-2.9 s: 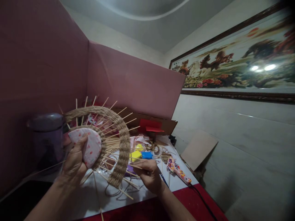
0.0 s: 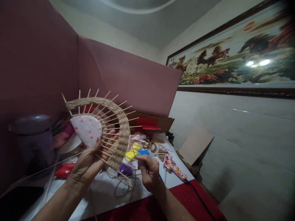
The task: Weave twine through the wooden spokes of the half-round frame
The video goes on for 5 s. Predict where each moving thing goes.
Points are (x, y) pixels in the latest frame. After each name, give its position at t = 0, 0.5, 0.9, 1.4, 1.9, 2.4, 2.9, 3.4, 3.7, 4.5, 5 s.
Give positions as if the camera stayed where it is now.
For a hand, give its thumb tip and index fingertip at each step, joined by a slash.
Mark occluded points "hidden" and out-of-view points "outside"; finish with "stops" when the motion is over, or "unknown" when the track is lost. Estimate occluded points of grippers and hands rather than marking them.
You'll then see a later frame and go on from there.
half-round woven frame with wooden spokes: (100, 126) (112, 127) (108, 132) (105, 131) (106, 129) (106, 128) (101, 122) (101, 125) (104, 126) (111, 129) (104, 126)
strand of twine: (135, 172) (135, 175) (129, 179) (129, 179) (126, 182) (124, 183) (125, 183) (125, 184) (124, 185) (126, 191) (126, 190)
left hand: (102, 139)/(106, 130) (113, 137)/(116, 129) (107, 142)/(111, 134) (104, 141)/(108, 133) (107, 142)/(111, 133) (110, 143)/(114, 134) (102, 137)/(107, 127) (102, 138)/(109, 129) (105, 140)/(113, 131) (111, 141)/(125, 138) (109, 140)/(119, 134)
right hand: (140, 163)/(135, 161) (134, 159)/(132, 155) (130, 162)/(127, 161) (134, 172)/(131, 172) (130, 174)/(127, 168) (128, 177)/(124, 170) (135, 170)/(127, 173) (126, 170)/(125, 179) (124, 170)/(120, 177) (126, 177)/(116, 180) (122, 167)/(119, 176)

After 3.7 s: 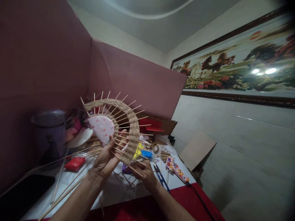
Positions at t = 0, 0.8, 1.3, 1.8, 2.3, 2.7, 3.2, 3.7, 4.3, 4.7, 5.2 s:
half-round woven frame with wooden spokes: (113, 124) (119, 127) (112, 124) (109, 119) (114, 120) (115, 121) (113, 122) (110, 122) (106, 122) (116, 128) (117, 129)
strand of twine: (130, 179) (133, 185) (131, 185) (134, 190) (139, 189) (140, 188) stops
left hand: (114, 136)/(121, 129) (119, 138)/(131, 136) (117, 137)/(126, 132) (117, 137)/(121, 130) (121, 138)/(129, 138) (122, 139)/(130, 139) (120, 139)/(125, 135) (118, 138)/(121, 133) (112, 135)/(117, 130) (123, 141)/(127, 136) (125, 141)/(130, 138)
right hand: (131, 166)/(126, 172) (134, 172)/(123, 175) (129, 164)/(125, 172) (128, 167)/(122, 173) (138, 161)/(136, 162) (138, 161)/(135, 159) (139, 161)/(137, 161) (140, 159)/(140, 162) (142, 156)/(139, 158) (140, 156)/(137, 160) (143, 154)/(141, 155)

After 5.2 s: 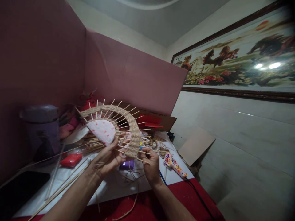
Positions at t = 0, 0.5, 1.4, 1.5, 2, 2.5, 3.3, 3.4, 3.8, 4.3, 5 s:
half-round woven frame with wooden spokes: (113, 125) (109, 123) (117, 126) (117, 127) (116, 126) (109, 125) (107, 124) (107, 124) (108, 123) (114, 125) (113, 124)
strand of twine: (137, 183) (141, 178) (143, 177) (143, 177) (143, 176) (140, 173) (137, 173) (138, 173) (138, 172) (140, 172) (143, 168)
left hand: (121, 138)/(127, 134) (117, 136)/(123, 132) (123, 139)/(131, 135) (123, 139)/(131, 135) (123, 140)/(130, 133) (118, 136)/(125, 131) (118, 137)/(122, 130) (119, 137)/(123, 130) (118, 136)/(123, 130) (122, 139)/(129, 133) (121, 139)/(126, 135)
right hand: (140, 150)/(139, 151) (149, 147)/(147, 148) (142, 148)/(140, 149) (142, 148)/(140, 149) (144, 148)/(142, 149) (143, 150)/(143, 149) (138, 155)/(138, 157) (138, 155)/(138, 157) (138, 155)/(140, 153) (141, 148)/(144, 148) (150, 143)/(150, 144)

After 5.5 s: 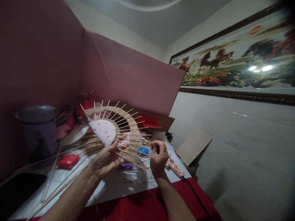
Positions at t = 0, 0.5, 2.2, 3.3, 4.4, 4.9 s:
half-round woven frame with wooden spokes: (114, 126) (115, 124) (115, 124) (105, 109) (122, 165) (128, 173)
strand of twine: (145, 165) (145, 163) hidden (158, 131) hidden hidden
left hand: (121, 140)/(126, 139) (119, 139)/(123, 140) (121, 139)/(131, 133) (113, 127)/(122, 120) unknown

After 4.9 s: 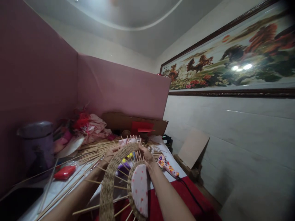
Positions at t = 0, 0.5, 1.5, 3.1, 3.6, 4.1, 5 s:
half-round woven frame with wooden spokes: (122, 177) (128, 185) (127, 186) (127, 191) (133, 191) stops

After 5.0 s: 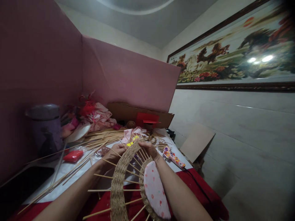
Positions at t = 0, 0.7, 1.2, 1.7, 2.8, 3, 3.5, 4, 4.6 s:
left hand: (131, 151)/(130, 152) (131, 147)/(129, 151) (128, 142)/(127, 147) (125, 141)/(124, 145) (124, 145)/(121, 149) (124, 144)/(122, 147) (123, 142)/(122, 145) stops
right hand: (139, 143)/(135, 145) (141, 140)/(138, 140) (142, 140)/(139, 140) (141, 139)/(138, 138) (124, 145)/(123, 146) (125, 145)/(123, 145) (124, 144)/(124, 144) (126, 139)/(124, 140) (124, 144)/(125, 142)

